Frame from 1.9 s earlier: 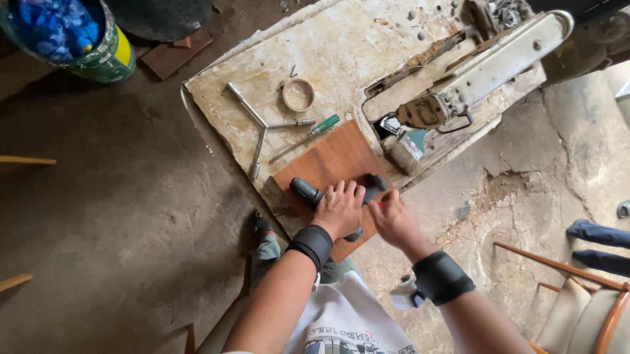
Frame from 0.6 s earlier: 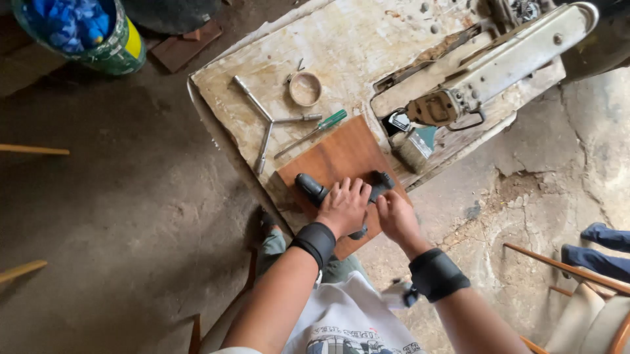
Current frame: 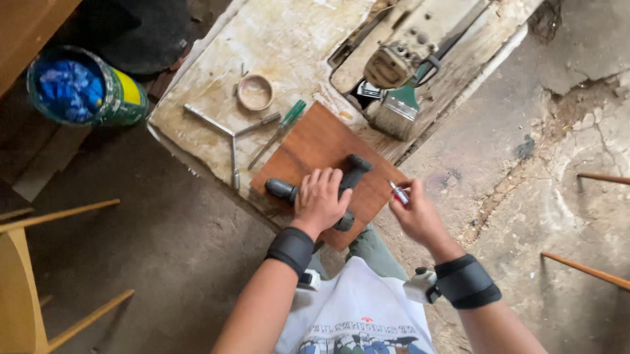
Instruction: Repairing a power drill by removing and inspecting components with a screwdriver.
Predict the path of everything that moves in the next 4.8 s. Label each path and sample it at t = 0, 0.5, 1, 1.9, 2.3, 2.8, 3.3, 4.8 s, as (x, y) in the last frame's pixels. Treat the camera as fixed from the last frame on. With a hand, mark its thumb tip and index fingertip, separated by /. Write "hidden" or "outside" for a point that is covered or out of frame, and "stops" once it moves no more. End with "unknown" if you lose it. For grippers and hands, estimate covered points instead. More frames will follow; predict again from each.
stubby red-handled screwdriver: (400, 194) (362, 192) (360, 196) (372, 189) (358, 189) (363, 186) (357, 189) (365, 189)
right hand: (392, 197)/(401, 187) (360, 201)/(359, 185) (358, 197)/(355, 183) (364, 190)/(378, 192) (355, 192)/(361, 183) (357, 190)/(369, 185) (356, 194)/(361, 185) (364, 186)/(380, 193)

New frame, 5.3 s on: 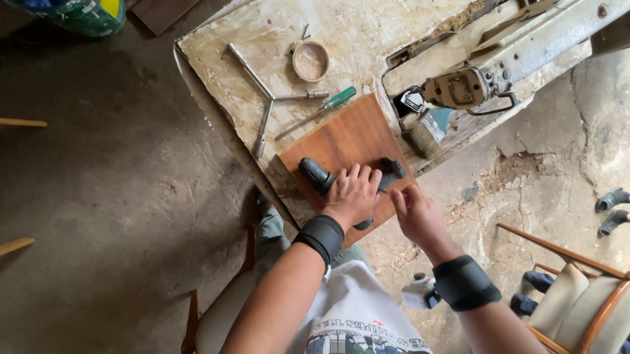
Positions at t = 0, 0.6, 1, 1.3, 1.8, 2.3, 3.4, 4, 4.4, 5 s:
stubby red-handled screwdriver: (394, 196) (389, 195) (386, 194) (385, 191) (404, 199) (381, 202) (380, 203) (384, 193) (402, 202) (394, 198)
right hand: (394, 195)/(402, 201) (381, 194)/(385, 192) (378, 194)/(385, 192) (378, 193)/(382, 192) (394, 200)/(400, 197) (375, 204)/(381, 194) (373, 204)/(383, 198) (369, 199)/(381, 197) (397, 206)/(401, 195) (392, 203)/(394, 191)

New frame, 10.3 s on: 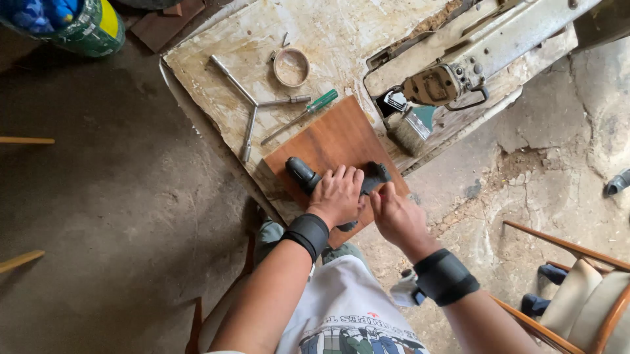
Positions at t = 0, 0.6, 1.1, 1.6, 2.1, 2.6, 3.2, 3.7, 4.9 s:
right hand: (372, 195)/(384, 195) (368, 203)/(375, 197) (385, 186)/(388, 192) (373, 201)/(381, 193) (379, 197)/(392, 193) (380, 204)/(371, 192) (372, 193)/(384, 189) (376, 195)/(391, 190) (380, 189)/(387, 193)

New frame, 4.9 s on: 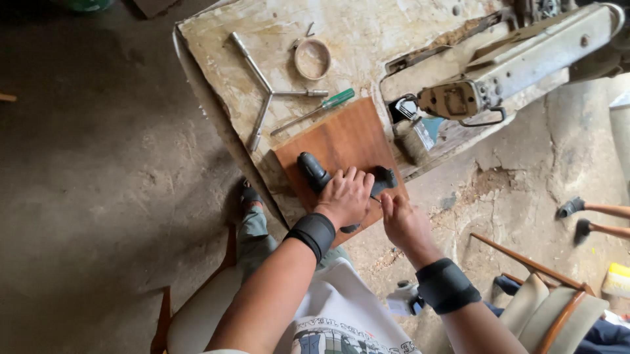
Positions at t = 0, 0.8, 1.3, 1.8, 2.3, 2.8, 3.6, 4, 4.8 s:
black cordless power drill: (345, 193) (346, 192) (379, 170) (498, 269) (518, 296) (542, 313) (381, 241) (275, 226) (258, 281)
stubby red-handled screwdriver: (383, 204) (387, 197) (432, 201) (470, 225) (475, 224) (491, 239) (410, 191) (316, 181) (335, 177)
long green-handled screwdriver: (317, 110) (317, 110) (317, 110) (317, 110) (317, 110) (317, 110) (317, 110) (317, 110) (287, 128)
left hand: (367, 202)/(365, 185) (365, 203)/(363, 184) (394, 189)/(376, 166) (529, 258)/(501, 220) (564, 256)/(531, 243) (600, 264)/(552, 258) (396, 220)/(391, 211) (273, 205)/(281, 214) (232, 265)/(254, 247)
right hand: (384, 200)/(390, 205) (384, 195)/(391, 197) (453, 208)/(452, 200) (535, 258)/(541, 231) (575, 272)/(605, 190) (595, 306)/outside (430, 211)/(438, 188) (341, 190)/(340, 173) (309, 118)/(306, 114)

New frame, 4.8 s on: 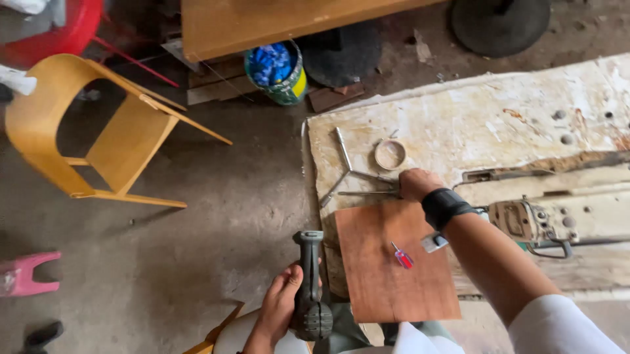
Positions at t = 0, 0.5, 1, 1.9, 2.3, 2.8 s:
black cordless power drill: (310, 284) (360, 257) (486, 267) (530, 298) (523, 292) (549, 311)
long green-handled screwdriver: (386, 193) (479, 209) outside outside outside outside
left hand: (298, 262)/(319, 261) (355, 224)/(378, 229) (510, 244)/(505, 256) (573, 283)/(565, 290) (562, 271)/(559, 274) (585, 283)/(589, 278)
right hand: (407, 189)/(407, 185) (490, 232)/(484, 206) outside outside outside outside

